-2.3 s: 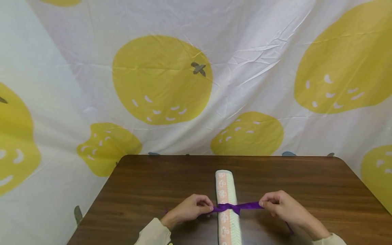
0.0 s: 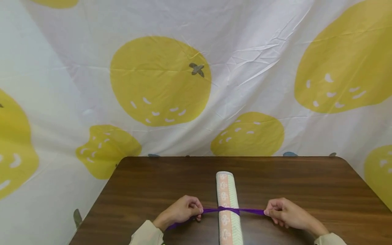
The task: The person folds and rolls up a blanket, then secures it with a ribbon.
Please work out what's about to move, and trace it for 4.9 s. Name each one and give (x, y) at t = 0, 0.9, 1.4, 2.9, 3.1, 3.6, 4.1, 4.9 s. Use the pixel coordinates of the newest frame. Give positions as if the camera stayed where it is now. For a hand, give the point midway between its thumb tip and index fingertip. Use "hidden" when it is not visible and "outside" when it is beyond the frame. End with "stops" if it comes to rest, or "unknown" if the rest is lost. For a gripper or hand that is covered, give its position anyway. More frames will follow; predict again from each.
left hand: (204, 207) (212, 208) (219, 206) (225, 199) stops
right hand: (264, 209) (264, 209) (264, 209) (264, 205) (263, 201) (251, 188) (235, 178) (218, 166)

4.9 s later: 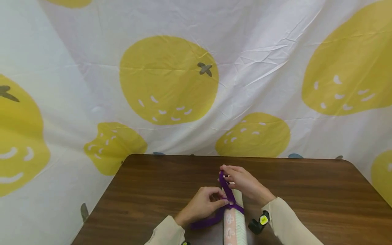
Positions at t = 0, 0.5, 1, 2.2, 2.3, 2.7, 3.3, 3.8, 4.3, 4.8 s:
left hand: (228, 197) (229, 197) (230, 196) (231, 193) (231, 193) (230, 192) (222, 181) (222, 184) (212, 186) (206, 204)
right hand: (223, 165) (219, 169) (220, 169) (228, 198) stops

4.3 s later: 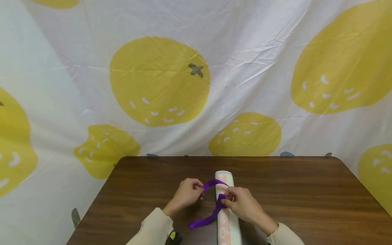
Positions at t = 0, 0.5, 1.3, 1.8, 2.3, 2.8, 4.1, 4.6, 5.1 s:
purple satin ribbon: (220, 199) (219, 203) (221, 206) (223, 208) (222, 198) (224, 210) stops
left hand: (206, 186) (200, 204) (233, 228) (246, 237) (236, 219) (224, 203) (224, 190) (221, 189) (225, 195)
right hand: (223, 197) (223, 196) (223, 195) (223, 194) (223, 195) (223, 196) (223, 198) (226, 209) (230, 207)

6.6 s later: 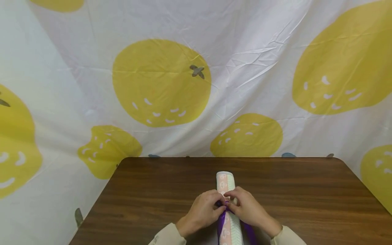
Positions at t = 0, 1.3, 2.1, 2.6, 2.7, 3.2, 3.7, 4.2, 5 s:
left hand: (226, 202) (224, 199) (222, 200) (222, 199) (222, 199) (223, 199) (225, 198) (223, 196) (220, 195)
right hand: (226, 195) (224, 197) (225, 199) (228, 197) (228, 197) (227, 200) (227, 200) (231, 198) (235, 197)

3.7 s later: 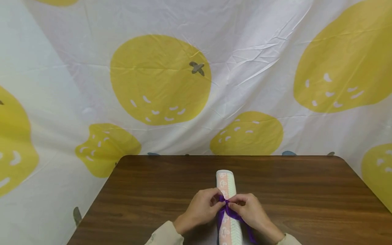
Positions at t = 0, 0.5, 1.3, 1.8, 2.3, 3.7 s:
left hand: (225, 197) (223, 195) (220, 193) (218, 194) (216, 195) (215, 195)
right hand: (227, 199) (231, 197) (235, 196) (240, 196) stops

